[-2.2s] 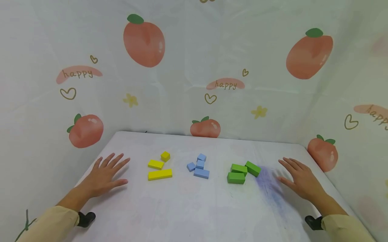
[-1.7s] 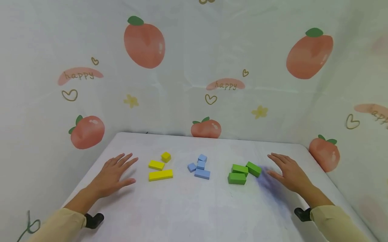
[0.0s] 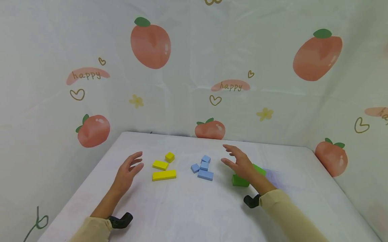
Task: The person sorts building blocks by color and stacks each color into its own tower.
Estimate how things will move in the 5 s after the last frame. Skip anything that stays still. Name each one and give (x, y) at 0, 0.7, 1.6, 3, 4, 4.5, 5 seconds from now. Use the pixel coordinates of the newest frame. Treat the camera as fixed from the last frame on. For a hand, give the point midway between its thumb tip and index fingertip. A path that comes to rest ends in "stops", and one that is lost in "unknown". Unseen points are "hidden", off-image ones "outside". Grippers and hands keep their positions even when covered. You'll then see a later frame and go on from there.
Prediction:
left hand: (140, 158) (141, 161) (145, 165) (151, 174) (151, 178) (151, 178) (149, 168)
right hand: (220, 153) (200, 157) (180, 161) (170, 171) (171, 175) stops

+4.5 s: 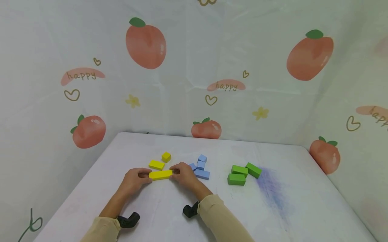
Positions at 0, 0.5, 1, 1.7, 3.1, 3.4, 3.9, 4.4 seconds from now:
medium yellow rectangular block: (156, 165) (156, 165) (156, 165) (157, 165) (155, 170) stops
left hand: (148, 178) (145, 168) (147, 163) (149, 165) (147, 172) stops

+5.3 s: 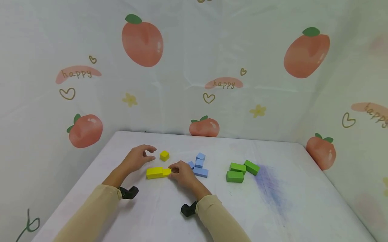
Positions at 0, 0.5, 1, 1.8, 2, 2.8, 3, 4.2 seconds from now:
yellow cube: (164, 155) (164, 155) (164, 155) (165, 156) (165, 156) (155, 157) (154, 156) (150, 167)
left hand: (152, 155) (157, 152) (159, 153) (161, 155) (160, 155) (150, 156) (148, 156) (143, 167)

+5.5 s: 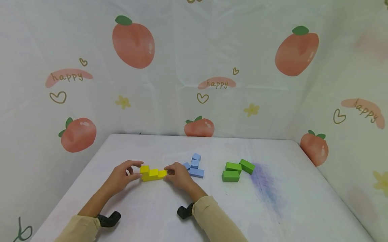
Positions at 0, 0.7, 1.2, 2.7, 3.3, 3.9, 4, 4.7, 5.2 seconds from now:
left hand: (139, 170) (142, 166) (160, 168) (188, 171) (190, 172) (188, 172) (188, 173) (188, 175) (188, 176)
right hand: (162, 175) (163, 176) (170, 182) (200, 173) (200, 173) (199, 174) stops

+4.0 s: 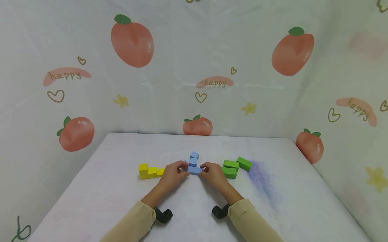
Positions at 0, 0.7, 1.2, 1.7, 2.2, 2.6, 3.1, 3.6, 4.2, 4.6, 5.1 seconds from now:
left hand: (187, 171) (187, 173) (187, 174) (187, 174) (188, 169) (191, 163) (190, 162) (190, 163) (190, 162) (189, 162) (188, 166)

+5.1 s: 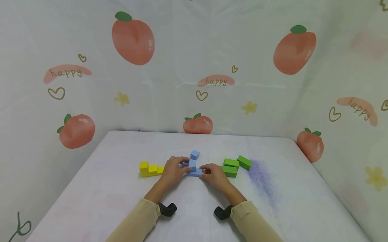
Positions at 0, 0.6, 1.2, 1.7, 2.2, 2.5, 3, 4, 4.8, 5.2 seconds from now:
left hand: (189, 165) (188, 167) (188, 167) (185, 161) (183, 158) (184, 159) (184, 161) (182, 156) (184, 157) (187, 158)

